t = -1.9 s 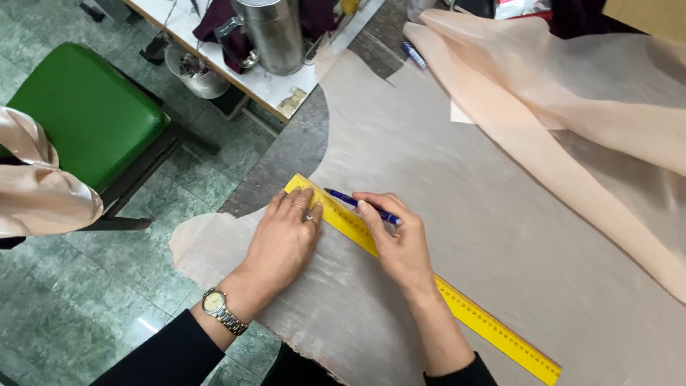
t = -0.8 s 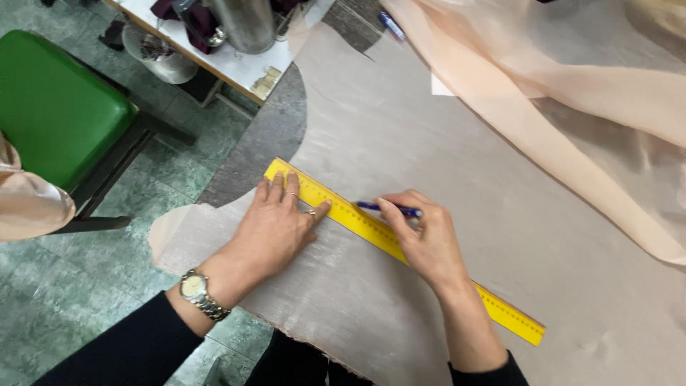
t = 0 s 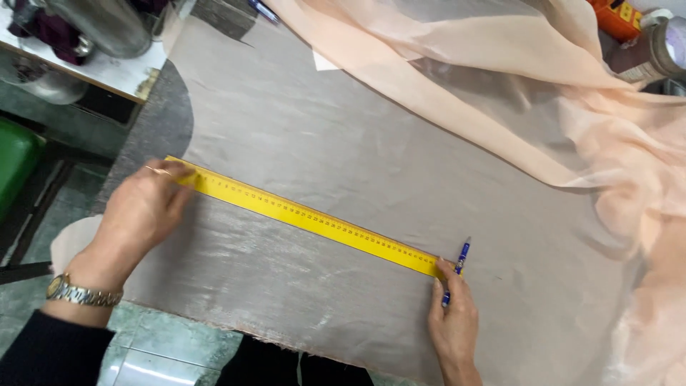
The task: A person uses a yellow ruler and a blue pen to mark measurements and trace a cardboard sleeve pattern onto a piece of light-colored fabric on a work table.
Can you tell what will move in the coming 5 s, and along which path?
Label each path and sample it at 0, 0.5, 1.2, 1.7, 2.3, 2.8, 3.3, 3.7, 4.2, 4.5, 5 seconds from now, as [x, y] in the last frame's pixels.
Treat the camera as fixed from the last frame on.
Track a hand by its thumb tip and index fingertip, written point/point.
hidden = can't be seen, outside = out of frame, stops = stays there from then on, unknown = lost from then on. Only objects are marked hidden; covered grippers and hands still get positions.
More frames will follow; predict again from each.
yellow ruler: [313, 221] [325, 227] [324, 235] [205, 231] [159, 271] [152, 269] [171, 282] stops
blue pen: [457, 272] [455, 275] [486, 255] [374, 244] [314, 190] [261, 116] [266, 144] [253, 159] [236, 178] [227, 187] [224, 186]
left hand: [187, 188]/[191, 171] [166, 168]/[169, 175] [152, 189]/[141, 191] [98, 192]/[122, 190] [194, 250]/[186, 272] [163, 309]/[148, 267] [176, 316]/[151, 283] [170, 314]/[148, 283] [166, 313]/[146, 282] stops
right hand: [439, 284]/[439, 263] [435, 285]/[437, 267] [436, 288]/[460, 258] [349, 289]/[353, 264] [265, 210]/[292, 180] [233, 140]/[240, 120] [274, 142]/[267, 133] [255, 160]/[252, 151] [228, 179]/[229, 171] [218, 190]/[219, 180] [215, 190]/[216, 180]

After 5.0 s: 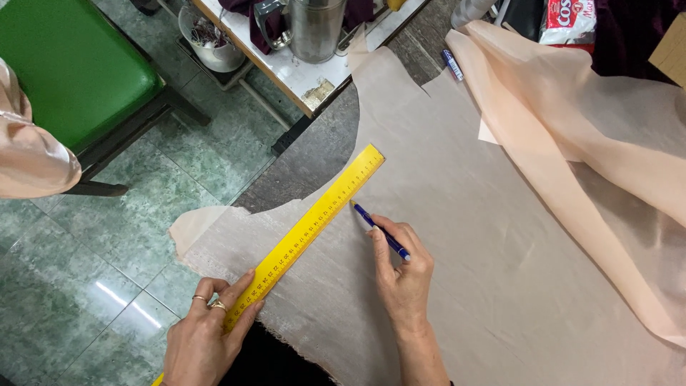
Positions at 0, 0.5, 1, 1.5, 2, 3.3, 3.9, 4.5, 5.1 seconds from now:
yellow ruler: [264, 278] [264, 275] [260, 278] [155, 246] [206, 207] [248, 126] stops
blue pen: [381, 229] [382, 227] [399, 234] [394, 284] [423, 320] [397, 268] [394, 269] stops
left hand: [255, 308]/[248, 272] [256, 306]/[248, 270] [253, 310]/[245, 272] [132, 219]/[104, 206] [89, 120]/[91, 114] [287, 168]/[266, 148] stops
right hand: [373, 231]/[371, 218] [374, 230]/[373, 217] [396, 236]/[391, 224] [369, 317]/[369, 288] [389, 336]/[398, 323] [364, 284]/[371, 260] [366, 278]/[371, 256] stops

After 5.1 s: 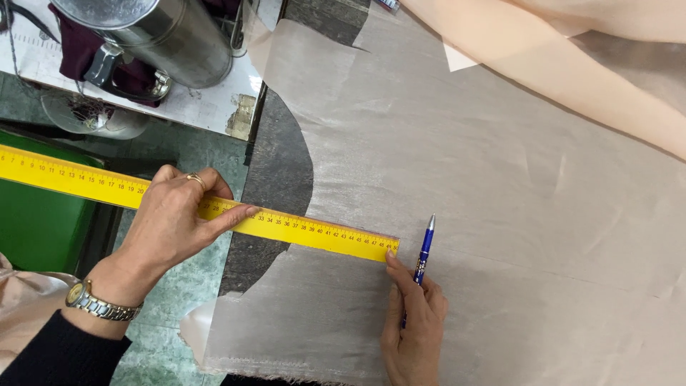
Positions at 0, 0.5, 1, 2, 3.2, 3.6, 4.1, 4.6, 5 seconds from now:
blue pen: [419, 270] [420, 271] [420, 271] [433, 274] [427, 265] [361, 245] [360, 243] [374, 245] [389, 250]
left hand: [256, 217]/[223, 207] [255, 215]/[224, 205] [255, 215]/[223, 205] [326, 285]/[343, 244] [328, 285]/[343, 245] [334, 286]/[345, 242] [337, 284]/[345, 242] [340, 286]/[351, 245] [340, 286]/[350, 243]
right hand: [393, 291]/[389, 265] [394, 292]/[390, 264] [395, 293]/[389, 266] [409, 303]/[396, 259] [429, 277]/[423, 246] [358, 247]/[345, 233] [355, 243]/[343, 233] [369, 243]/[357, 240] [382, 244]/[370, 244]

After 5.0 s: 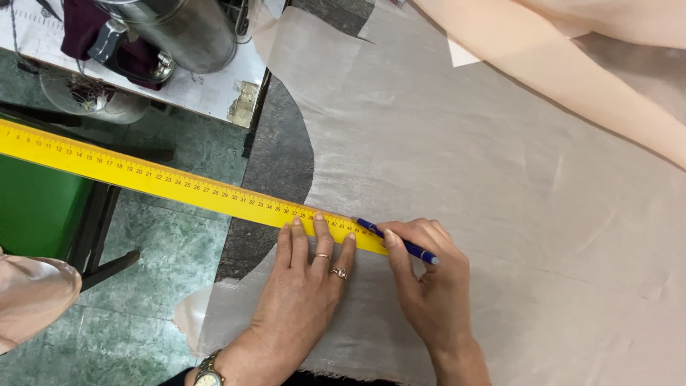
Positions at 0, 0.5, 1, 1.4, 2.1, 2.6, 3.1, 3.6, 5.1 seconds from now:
yellow ruler: [188, 189] [196, 189] [190, 189] [134, 206] [444, 255] [556, 249] [516, 234] [502, 223] [475, 231]
blue pen: [394, 240] [408, 250] [391, 250] [503, 266] outside outside outside outside [685, 302]
left hand: [342, 277]/[353, 235] [323, 274]/[344, 240] [136, 184]/[149, 188] [29, 183]/[28, 179] [473, 270]/[454, 258] [382, 189]/[389, 178] [320, 179]/[319, 181] [315, 156]/[305, 169] [308, 167]/[297, 175]
right hand: [388, 234]/[376, 234] [396, 281]/[384, 247] [388, 278]/[371, 247] [479, 282]/[446, 254] outside outside [685, 269]/outside [673, 276]/outside [645, 283]/[653, 279]

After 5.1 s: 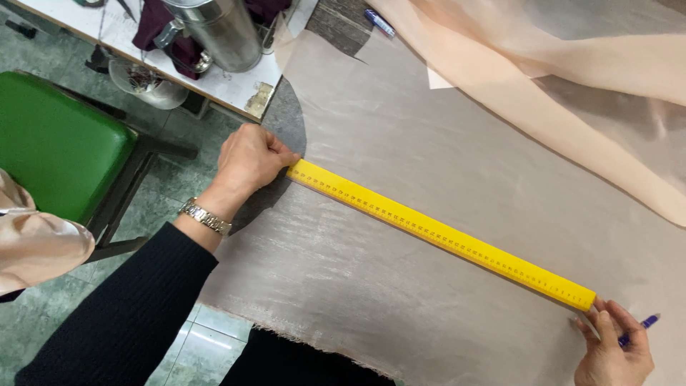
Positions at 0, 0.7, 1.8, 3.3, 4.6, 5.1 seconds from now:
yellow ruler: [439, 235] [432, 231] [417, 232] [435, 236] stops
blue pen: [637, 330] [633, 329] outside [624, 362] [664, 375] [586, 320]
left hand: [300, 157]/[289, 162] [294, 158]/[283, 161] [471, 268]/[473, 264] [550, 295]/[557, 298] [547, 292]/[556, 297] [424, 226]/[421, 224]
right hand: [602, 310]/[610, 307] [598, 309]/[606, 305] outside [623, 357]/[613, 343] [662, 375]/[651, 354] [556, 327]/[565, 298]

